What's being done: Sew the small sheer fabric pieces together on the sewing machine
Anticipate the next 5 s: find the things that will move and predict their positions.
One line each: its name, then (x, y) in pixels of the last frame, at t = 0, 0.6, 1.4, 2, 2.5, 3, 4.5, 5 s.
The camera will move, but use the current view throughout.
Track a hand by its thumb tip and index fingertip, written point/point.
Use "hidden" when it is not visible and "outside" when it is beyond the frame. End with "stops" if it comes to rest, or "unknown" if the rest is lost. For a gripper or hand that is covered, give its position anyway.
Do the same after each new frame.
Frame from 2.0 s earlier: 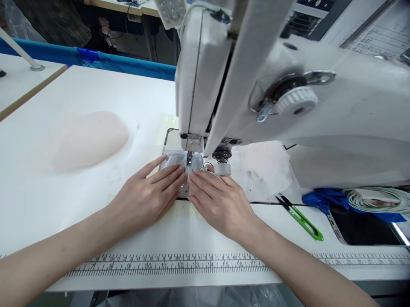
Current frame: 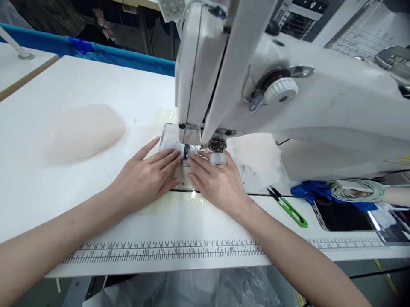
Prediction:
sheer pale pink fabric piece: (182, 155) (174, 156) (37, 204) (88, 129) (79, 133) hidden hidden hidden
sheer pale pink fabric piece: hidden hidden hidden hidden hidden (260, 166) (208, 211) (186, 227)
left hand: (182, 177)/(187, 159) (157, 154)/(161, 158) outside/(30, 184) (74, 94)/(85, 103) (52, 89)/(67, 88) unknown
right hand: (192, 171)/(189, 166) (200, 170)/(192, 163) outside/(18, 197) (112, 114)/(114, 113) (129, 139)/(125, 132) (287, 190)/(267, 175) (233, 193)/(232, 212) (202, 219)/(203, 204)

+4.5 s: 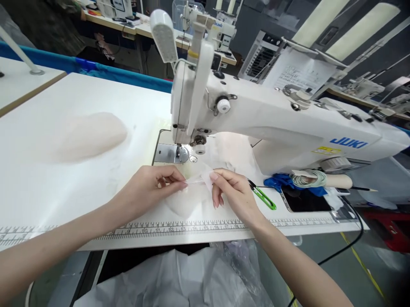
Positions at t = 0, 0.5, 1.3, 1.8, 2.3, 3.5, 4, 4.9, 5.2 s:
sheer pale pink fabric piece: (194, 188) (178, 194) (175, 188) (155, 207) (155, 211) (171, 187) stops
left hand: (187, 182)/(184, 189) (179, 177)/(161, 193) (155, 164)/(143, 190) (138, 181)/(141, 176) (176, 200)/(172, 213) (170, 170)/(169, 173) stops
right hand: (212, 173)/(212, 188) (189, 189)/(190, 177) (205, 184)/(205, 187) (183, 201)/(176, 208) (141, 243)/(148, 248) (180, 173)/(179, 171) (180, 174)/(177, 172) stops

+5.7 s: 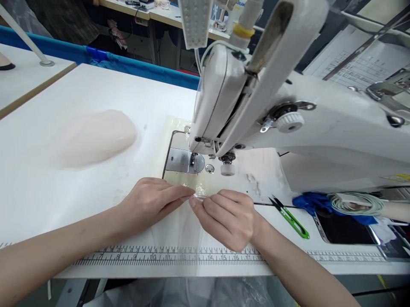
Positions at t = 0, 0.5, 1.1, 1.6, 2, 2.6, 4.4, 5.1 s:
sheer pale pink fabric piece: (187, 215) (187, 215) (187, 214) (189, 194) (193, 188) (191, 186) (195, 184) (194, 177)
left hand: (186, 195)/(192, 193) (186, 195)/(195, 185) (187, 194)/(184, 199) (183, 186)/(190, 184) (186, 189)/(195, 181) (187, 182)/(197, 171) unknown
right hand: (196, 201)/(197, 207) (200, 200)/(203, 211) (196, 194)/(194, 198) (193, 175)/(192, 180) (204, 170)/(201, 170) (200, 175)/(202, 174) (210, 198)/(211, 201) (210, 180)/(200, 179)

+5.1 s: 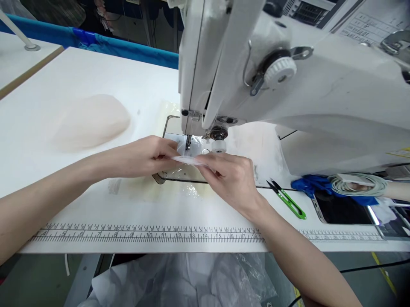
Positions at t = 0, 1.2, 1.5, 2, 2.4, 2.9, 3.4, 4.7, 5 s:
sheer pale pink fabric piece: (188, 159) (189, 159) (187, 158) (185, 158) (185, 156) (185, 152) (185, 150) (183, 146) (183, 150)
left hand: (179, 161)/(175, 173) (178, 163)/(191, 156) (172, 159)/(185, 161) (175, 165)/(182, 164) (175, 161)/(183, 157) (176, 157)/(183, 155) (177, 153)/(184, 151) (179, 155)/(176, 144) (177, 156)/(171, 154)
right hand: (203, 161)/(193, 161) (204, 160)/(194, 166) (203, 163)/(194, 170) (200, 167)/(193, 172) (201, 164)/(193, 169) (200, 163)/(192, 166) (199, 160)/(192, 162) (203, 158)/(191, 155) (203, 163)/(186, 163)

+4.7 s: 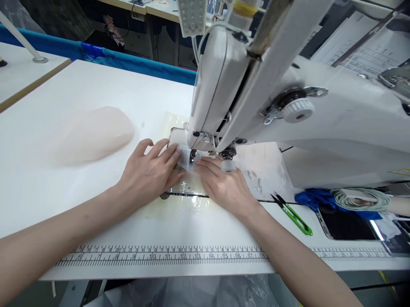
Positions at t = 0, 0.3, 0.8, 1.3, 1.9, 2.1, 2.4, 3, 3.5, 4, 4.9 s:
sheer pale pink fabric piece: (188, 159) (189, 164) (192, 172) (193, 172) (193, 171) (193, 171) (193, 173) (191, 172) (191, 170) (190, 169) (188, 162)
left hand: (184, 169)/(181, 158) (183, 171)/(177, 169) (187, 176)/(194, 168) (189, 180)/(193, 167) (188, 179)/(193, 166) (188, 192)/(193, 179) (182, 187)/(187, 184) (181, 185)/(189, 175) (183, 182)/(190, 171) (183, 184)/(190, 175) (187, 180)/(188, 163)
right hand: (208, 172)/(196, 168) (208, 178)/(191, 177) (202, 175)/(198, 175) (200, 174)/(199, 170) (201, 174)/(200, 172) (202, 176)/(198, 174) (190, 199)/(197, 177) (201, 184)/(195, 188) (203, 182)/(195, 184) (203, 181)/(193, 181) (197, 175)/(194, 167)

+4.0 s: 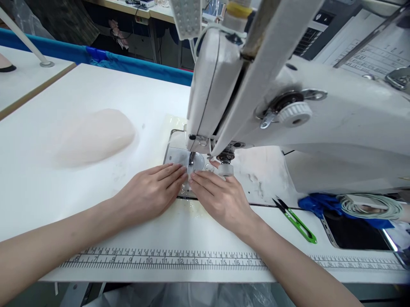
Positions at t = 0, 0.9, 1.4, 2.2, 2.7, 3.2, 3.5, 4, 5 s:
sheer pale pink fabric piece: (189, 171) (187, 164) (188, 169) (179, 175) (190, 182) (197, 198) (189, 196) (188, 201) (189, 203)
left hand: (181, 187)/(189, 177) (186, 182)/(187, 166) (185, 176)/(187, 157) (171, 174)/(160, 162) (181, 176)/(178, 180) (192, 196)/(185, 182) (186, 187)/(182, 189) (183, 188)/(193, 192) (179, 185)/(184, 191)
right hand: (201, 184)/(191, 183) (196, 178)/(193, 169) (197, 180)/(194, 168) (206, 186)/(195, 196) (200, 188)/(194, 177) (191, 186)/(192, 193) (193, 187)/(192, 186) (197, 189)/(193, 194) (199, 190)/(194, 188)

